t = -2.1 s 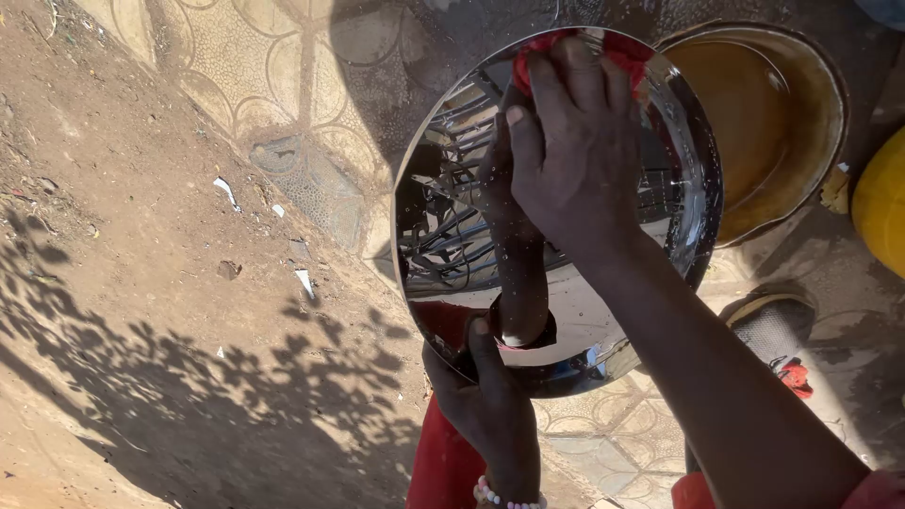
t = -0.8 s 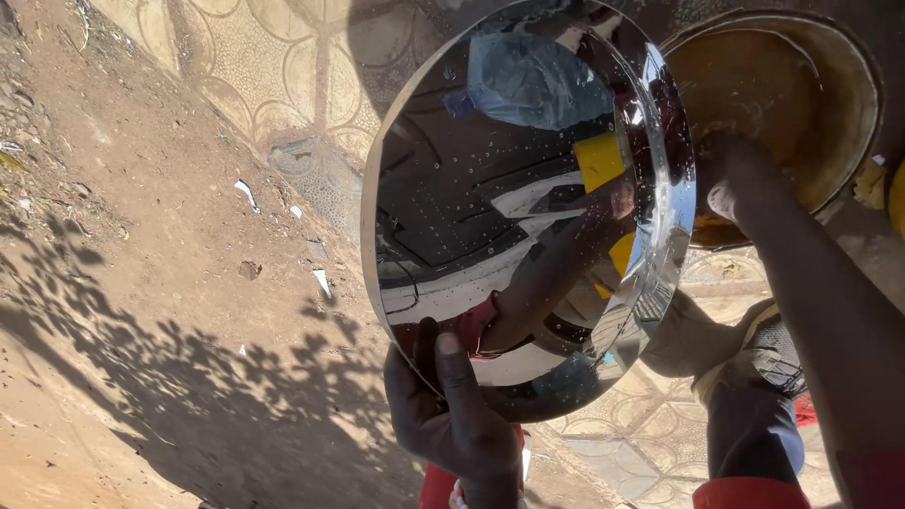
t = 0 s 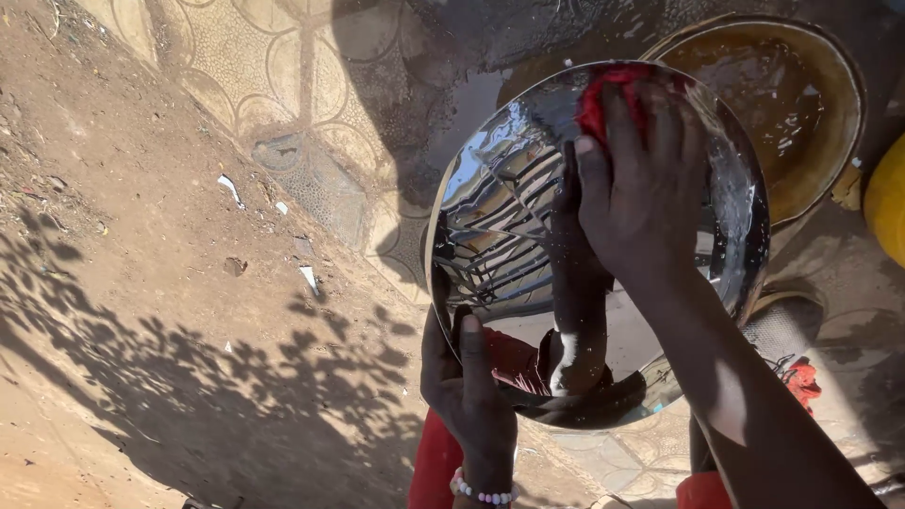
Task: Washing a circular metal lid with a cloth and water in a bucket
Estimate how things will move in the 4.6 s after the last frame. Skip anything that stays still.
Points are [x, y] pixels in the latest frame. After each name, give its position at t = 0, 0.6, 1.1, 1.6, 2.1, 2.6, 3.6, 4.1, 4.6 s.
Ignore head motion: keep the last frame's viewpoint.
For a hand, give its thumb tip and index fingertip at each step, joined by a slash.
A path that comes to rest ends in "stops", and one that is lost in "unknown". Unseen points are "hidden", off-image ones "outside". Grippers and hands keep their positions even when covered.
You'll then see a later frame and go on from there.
shiny round metal lid: [594, 243] [591, 247] [597, 247] [597, 259] [606, 261] [614, 262] [588, 248] [584, 236] [605, 260]
red washing cloth: [615, 105] [622, 94] [619, 90] [691, 136] [688, 112] [695, 118] [654, 90] [546, 36] [500, 81]
left hand: [469, 323]/[448, 289] [455, 314]/[449, 282] [442, 322]/[437, 269] [428, 301]/[442, 270] [445, 305]/[451, 280] [509, 296]/[504, 303] [467, 273]/[417, 244] [456, 293]/[427, 253] [490, 300]/[461, 281]
right hand: [587, 140]/[615, 97] [600, 117]/[616, 82] [562, 120]/[600, 75] [627, 178]/[671, 134] [617, 162]/[662, 114] [614, 165]/[664, 117] [625, 118]/[641, 88] [536, 68]/[544, 58] [510, 118]/[500, 86]

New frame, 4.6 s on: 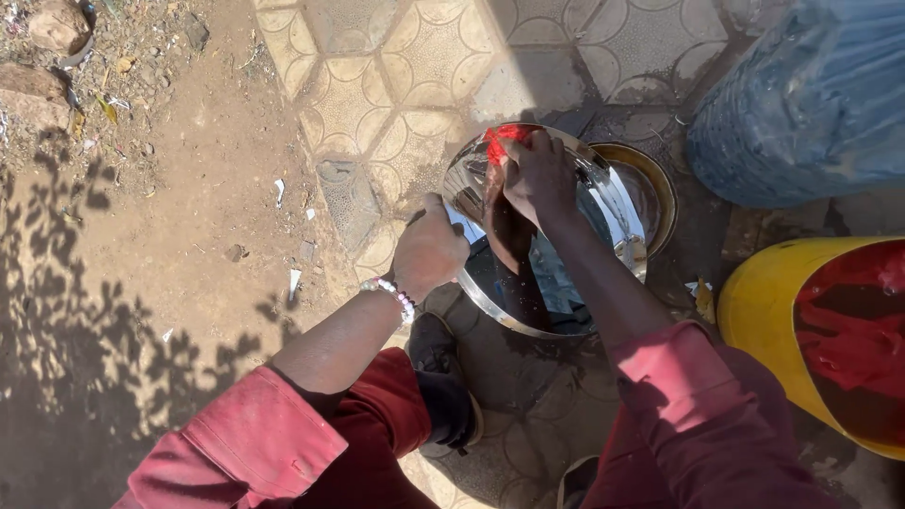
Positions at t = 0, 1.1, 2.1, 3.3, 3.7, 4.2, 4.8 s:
red washing cloth: [508, 141] [518, 140] [476, 155] [482, 153] [485, 153] [516, 133] [601, 231]
left hand: [463, 236]/[448, 223] [470, 233]/[445, 222] [461, 227]/[443, 236] [463, 227]/[447, 215] [472, 223]/[446, 211] [469, 218]/[447, 204] [463, 209]/[450, 196]
right hand: [507, 161]/[507, 148] [531, 169]/[514, 137] [492, 188]/[461, 156] [492, 188]/[460, 155] [487, 183]/[474, 155] [545, 160]/[513, 134] [601, 233]/[595, 214]

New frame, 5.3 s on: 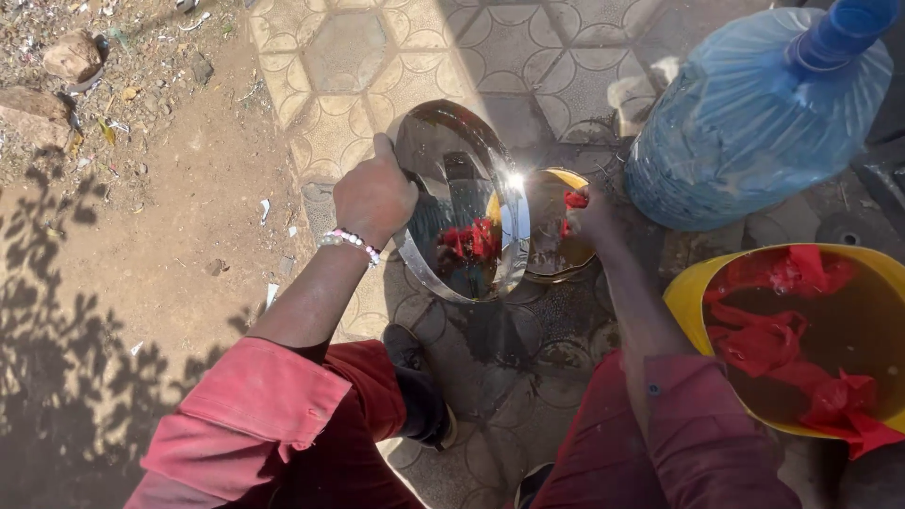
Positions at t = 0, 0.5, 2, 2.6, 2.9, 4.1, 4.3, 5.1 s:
shiny round metal lid: [460, 201] [457, 202] [478, 185] [475, 183] [476, 181] [491, 173] [485, 179] [485, 180]
red washing cloth: [573, 211] [564, 244] [534, 190] [579, 173] [569, 163] [470, 260] [509, 281] [478, 268]
left hand: [406, 176]/[390, 162] [400, 184]/[391, 155] [428, 172]/[412, 122] [424, 172]/[407, 123] [434, 174]/[410, 119] [440, 163]/[424, 106] [436, 166]/[418, 111] [439, 170]/[417, 112]
right hand: [560, 216]/[560, 195] [559, 246]/[555, 238] [523, 168]/[521, 183] [555, 166]/[565, 196] [541, 152]/[560, 165] [464, 259]/[453, 253] [509, 282]/[499, 273] [465, 267]/[460, 261]

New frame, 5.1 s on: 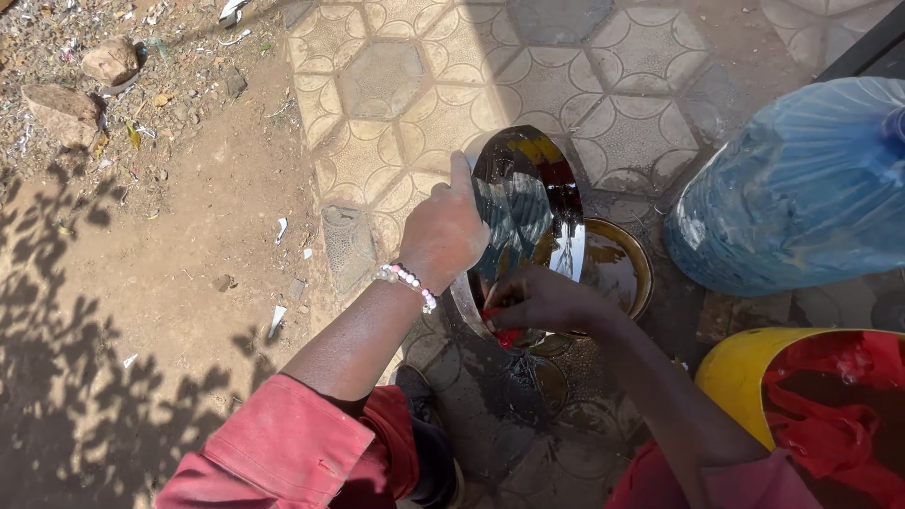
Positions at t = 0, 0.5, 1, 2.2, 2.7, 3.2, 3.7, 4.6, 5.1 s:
red washing cloth: [503, 325] [489, 298] [548, 348] [565, 315] [559, 319] [550, 326] [556, 312] [559, 300] [558, 279]
left hand: [474, 222]/[456, 160] [473, 217]/[452, 162] [481, 225]/[459, 168] [477, 246]/[465, 171] [474, 244]/[460, 172] [477, 252]/[462, 165] [475, 251]/[463, 168] [479, 253]/[462, 172] [489, 244]/[466, 171]
right hand: [490, 323]/[484, 315] [478, 302]/[468, 289] [534, 339]/[530, 336] [552, 307]/[561, 299] [542, 300]/[557, 295] [546, 328]/[557, 328] [560, 304]/[571, 298] [568, 295]/[570, 291] [571, 247]/[573, 249]

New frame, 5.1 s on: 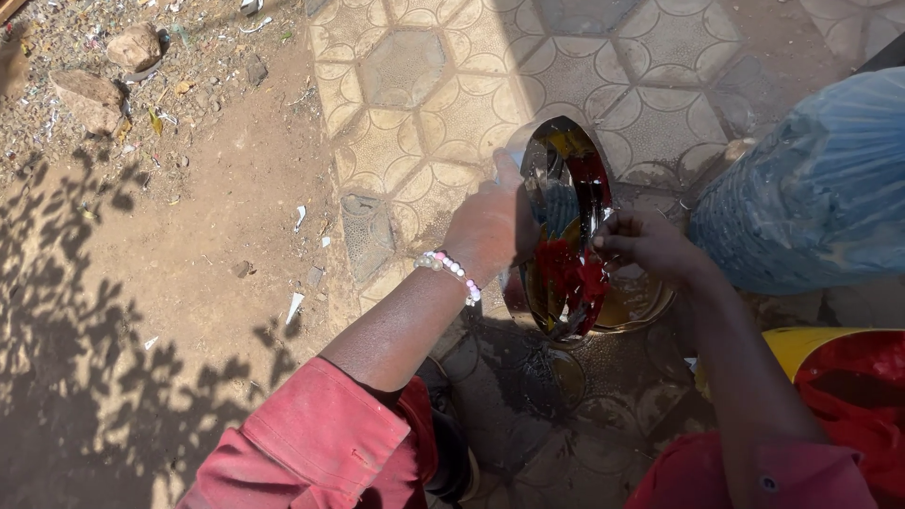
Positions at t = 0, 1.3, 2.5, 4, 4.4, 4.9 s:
red washing cloth: [584, 271] [587, 277] [580, 266] hidden hidden [591, 218]
left hand: [520, 232]/[499, 158] [520, 228]/[496, 160] [508, 228]/[499, 153] [499, 227]/[493, 154] [493, 231]/[482, 166] [509, 226]/[479, 164]
right hand: [599, 239]/[601, 241] [627, 208]/[625, 212] [574, 301]/[578, 286] [607, 302]/[615, 269] [595, 308]/[610, 303] [588, 241]/[601, 209]

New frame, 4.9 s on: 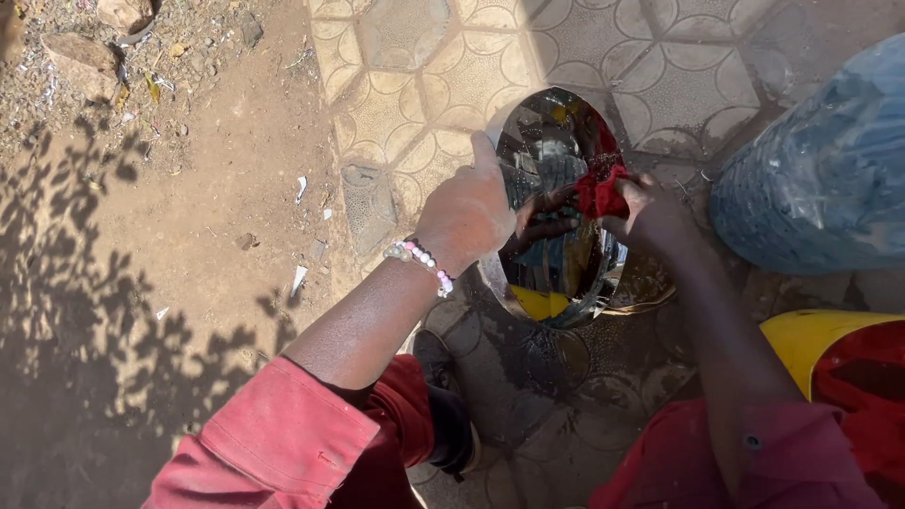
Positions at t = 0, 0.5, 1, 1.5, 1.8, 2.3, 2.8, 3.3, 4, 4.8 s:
red washing cloth: [604, 192] [584, 296] [521, 271] [558, 191] [566, 204] [586, 170] [611, 185] [602, 244] [530, 274] [530, 204]
left hand: [511, 206]/[480, 137] [506, 205]/[479, 142] [511, 201]/[480, 146] [514, 201]/[479, 143] [509, 202]/[485, 139] [509, 204]/[484, 133] [530, 192]/[491, 153] [534, 182]/[496, 149] [519, 192]/[497, 130] [507, 202]/[485, 133]
right hand: [600, 218]/[615, 183] [585, 295]/[592, 290] [521, 280]/[511, 263] [572, 206]/[575, 183] [559, 237]/[578, 199] [583, 195]/[602, 173] [608, 214]/[620, 198] [607, 255]/[620, 253] [530, 270]/[528, 265] [523, 216]/[525, 200]

